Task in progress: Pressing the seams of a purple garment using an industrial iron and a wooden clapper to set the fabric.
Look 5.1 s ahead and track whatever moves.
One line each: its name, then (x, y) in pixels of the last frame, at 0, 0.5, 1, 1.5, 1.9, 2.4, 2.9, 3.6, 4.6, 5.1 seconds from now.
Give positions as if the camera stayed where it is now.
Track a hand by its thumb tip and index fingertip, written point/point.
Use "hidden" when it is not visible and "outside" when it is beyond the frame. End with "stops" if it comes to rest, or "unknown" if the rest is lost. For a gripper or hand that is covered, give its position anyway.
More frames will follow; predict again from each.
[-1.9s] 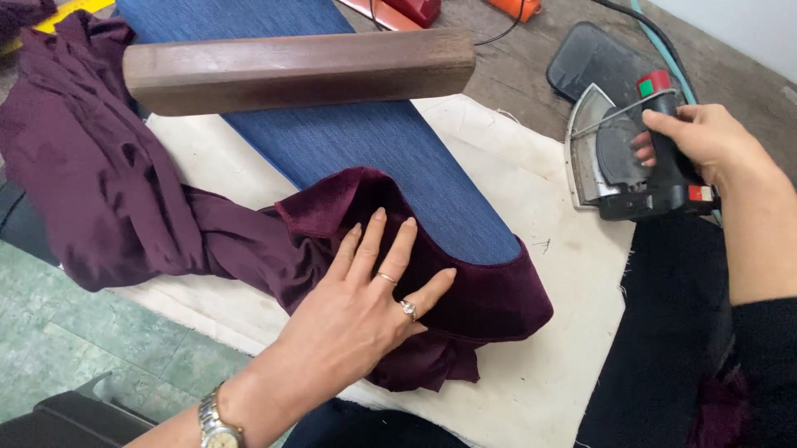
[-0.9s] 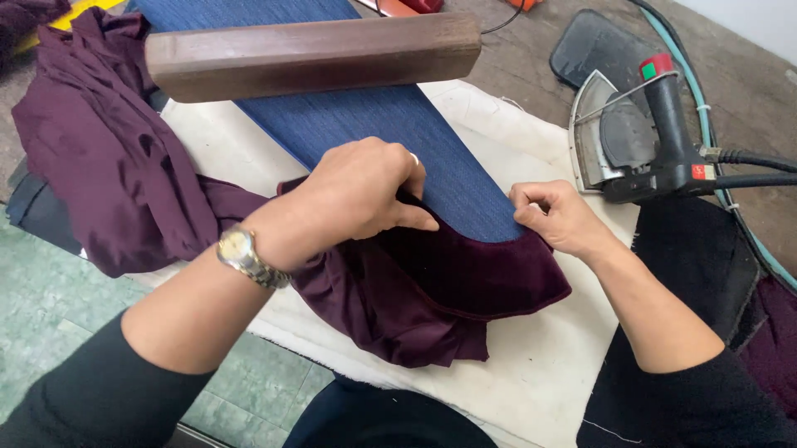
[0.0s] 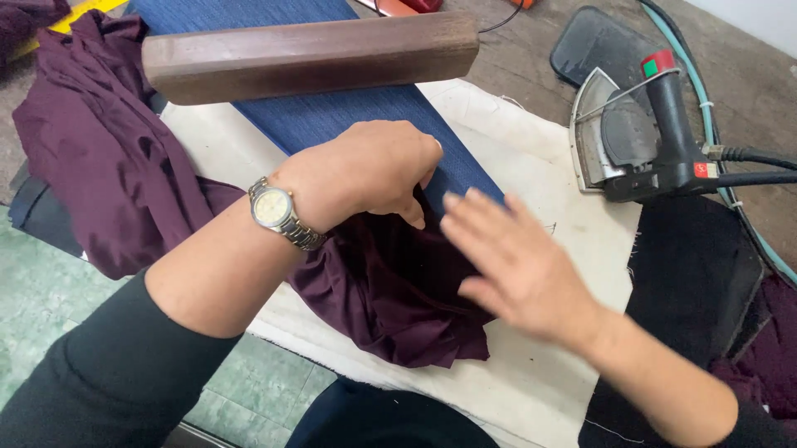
industrial steam iron: (641, 139) (641, 139) (641, 139) (641, 139) (642, 134) (688, 234) (506, 294) (597, 296) (656, 141) (656, 141)
wooden clapper: (311, 59) (311, 59) (311, 59) (311, 59) (311, 59) (311, 59) (311, 59) (311, 59) (311, 59) (384, 100)
purple velvet garment: (326, 268) (272, 239) (256, 230) (262, 224) (258, 222) (238, 233) (208, 228) (185, 214) (264, 257) (264, 257)
left hand: (415, 227)/(416, 184) (393, 190)/(385, 183) (422, 186)/(414, 197) (439, 270)/(455, 215) (436, 294)/(471, 234) (406, 236)/(426, 206) (356, 195)/(408, 183) (359, 167)/(374, 169) (382, 116)/(376, 91) (396, 153)/(419, 75)
right hand: (460, 286)/(447, 225) (437, 310)/(429, 248) (445, 316)/(434, 255) (689, 120)/(713, 104) (650, 74)/(645, 102) (730, 176)/(766, 231) (498, 270)/(591, 274) (628, 274)/(631, 265) (683, 94)/(701, 88) (720, 207)/(708, 195)

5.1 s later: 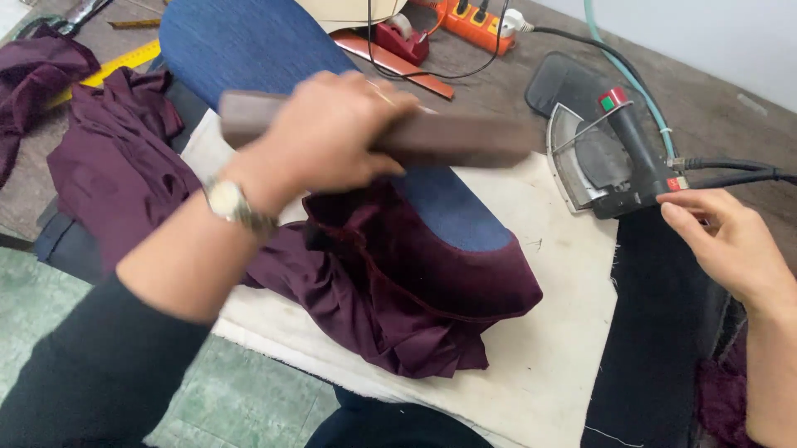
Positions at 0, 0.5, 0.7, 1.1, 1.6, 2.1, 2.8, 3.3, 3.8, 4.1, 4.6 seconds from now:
wooden clapper: (384, 132) (448, 159) (340, 90) (325, 96) (322, 102) stops
purple velvet garment: (286, 261) (286, 261) (286, 261) (286, 261) (295, 274) (256, 226) (264, 226) (315, 273) (306, 258) (322, 266) (288, 235)
left hand: (395, 173)/(411, 112) (442, 199)/(456, 141) (359, 122)/(356, 69) (354, 123)/(356, 62) (408, 225)/(398, 211) (395, 289)/(347, 290) (412, 277)/(370, 280) (415, 229)/(392, 222) (411, 234)/(394, 228) (412, 219)/(408, 196) (443, 220)/(432, 222)
right hand: (668, 210)/(659, 201) (643, 201)/(633, 195) (618, 218)/(604, 211) (515, 223)/(499, 223) (430, 250)/(422, 226) (525, 298)/(520, 301) (527, 290)/(536, 292) (530, 268)/(538, 264) (519, 280)/(532, 278) (527, 269)/(531, 261) (521, 270)/(531, 261)

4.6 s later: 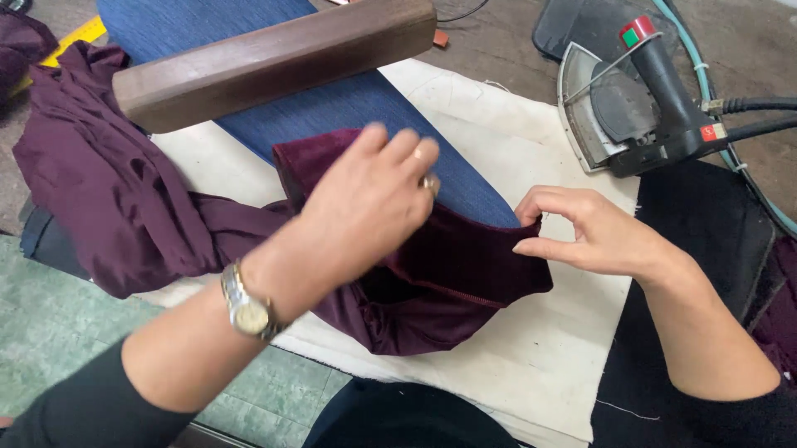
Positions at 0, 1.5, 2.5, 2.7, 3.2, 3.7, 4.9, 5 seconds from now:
industrial steam iron: (633, 107) (633, 107) (633, 107) (624, 111) (609, 150) (484, 255) (575, 244) (596, 242)
purple velvet garment: (237, 228) (225, 238) (245, 242) (250, 244) (238, 242) (218, 230) (248, 242) (248, 242)
left hand: (422, 197)/(410, 200) (369, 153)/(370, 146) (403, 252)/(426, 204) (443, 290)/(458, 221) (385, 235)/(403, 201) (331, 180)/(353, 171) (293, 96)/(282, 29) (293, 96)/(283, 33)
right hand: (517, 249)/(529, 237) (408, 288)/(394, 214) (653, 88)/(673, 71) (638, 53)/(630, 82) (640, 75)/(662, 131) (490, 226)/(565, 233) (579, 219)/(636, 241) (601, 215)/(698, 216)

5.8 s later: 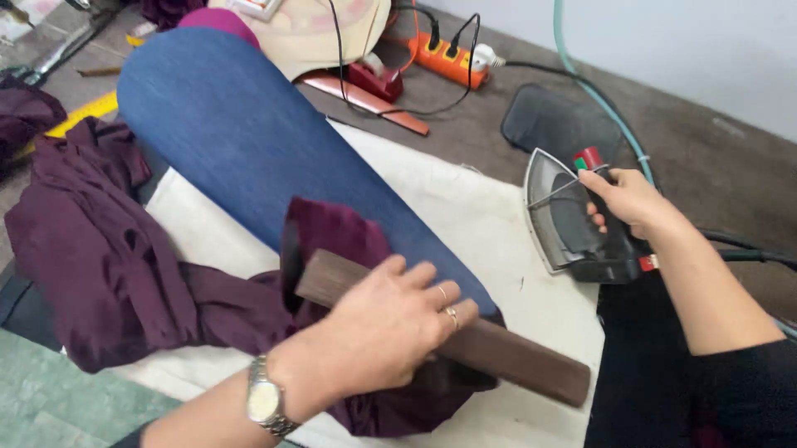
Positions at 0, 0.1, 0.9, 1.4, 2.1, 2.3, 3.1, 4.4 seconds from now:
industrial steam iron: (583, 224) (573, 205) (573, 173) stops
wooden clapper: (446, 329) (452, 299) (253, 147) (229, 155) (112, 134) (138, 144) (62, 170) (62, 170)
blue padded sleeve board: (284, 168) (284, 168) (284, 168) (284, 168) (284, 168) (284, 168) (198, 178) (258, 115)
left hand: (426, 350)/(460, 306) (434, 332)/(460, 280) (273, 175)/(275, 106) (254, 187)/(234, 136) (152, 143)/(116, 155) (170, 143)/(137, 148) (298, 378)/(322, 350) (382, 358)/(386, 335)
right hand: (581, 172)/(586, 191) (573, 153)/(580, 173) (511, 187)/(505, 171) (434, 264)/(423, 246) (449, 249)/(434, 240) (446, 254)/(433, 238) (396, 227)/(389, 241) (347, 104)/(359, 128)

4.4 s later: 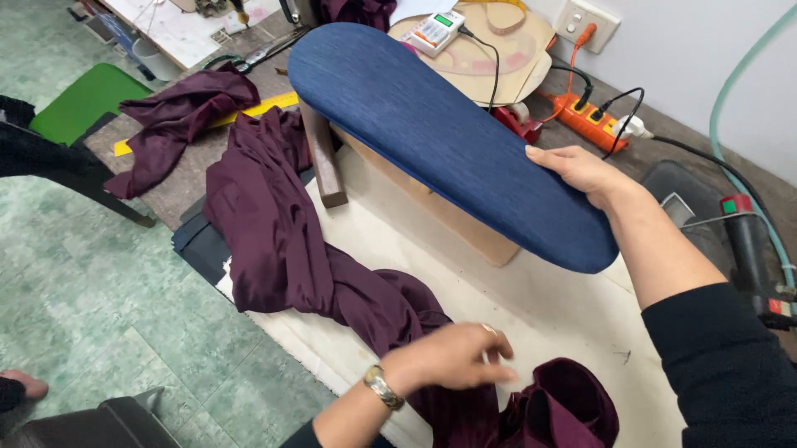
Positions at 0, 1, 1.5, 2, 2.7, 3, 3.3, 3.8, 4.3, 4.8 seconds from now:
wooden clapper: (323, 152) (315, 135) (281, 102) (291, 111) stops
purple velvet garment: (355, 296) (355, 296) (355, 296) (302, 272) (463, 330) (477, 344) (479, 357) (412, 274) (346, 214) (311, 291)
blue padded sleeve board: (446, 139) (454, 146) (404, 100) (373, 85) stops
left hand: (516, 378)/(510, 359) (341, 169)/(302, 144) (323, 121)/(292, 102) (186, 156)/(188, 141) (420, 403)/(364, 339) (474, 423)/(413, 364) (382, 384)/(398, 345) (251, 229)/(249, 205) (403, 256)/(422, 244) (234, 266)/(247, 243)
right hand: (526, 148)/(522, 169) (591, 237)/(569, 236) (521, 161)/(511, 162) (463, 171)/(456, 173) outside (629, 412)/(621, 403) (611, 386)/(615, 370) (706, 408)/(708, 407) outside/(585, 382) outside

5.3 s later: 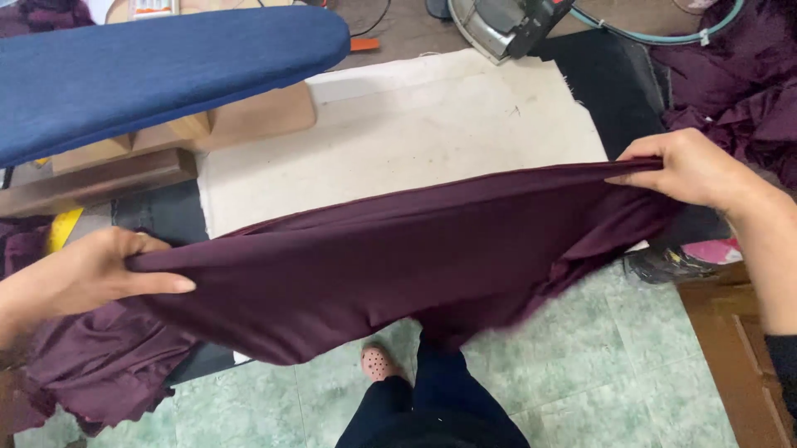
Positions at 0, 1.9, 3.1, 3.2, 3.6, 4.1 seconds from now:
purple velvet garment: (349, 268) (364, 208) (353, 220) (354, 217) (357, 214) (353, 207)
left hand: (194, 285)/(133, 282) (34, 157)/(26, 185) (450, 213)/(449, 192) (457, 223)/(453, 210) (463, 212)/(455, 205) (456, 182)/(447, 175)
right hand: (616, 181)/(616, 177) (677, 55)/(707, 78) (577, 114)/(582, 109) (583, 128)/(587, 125) (571, 147)/(577, 144) (561, 117)/(562, 103)

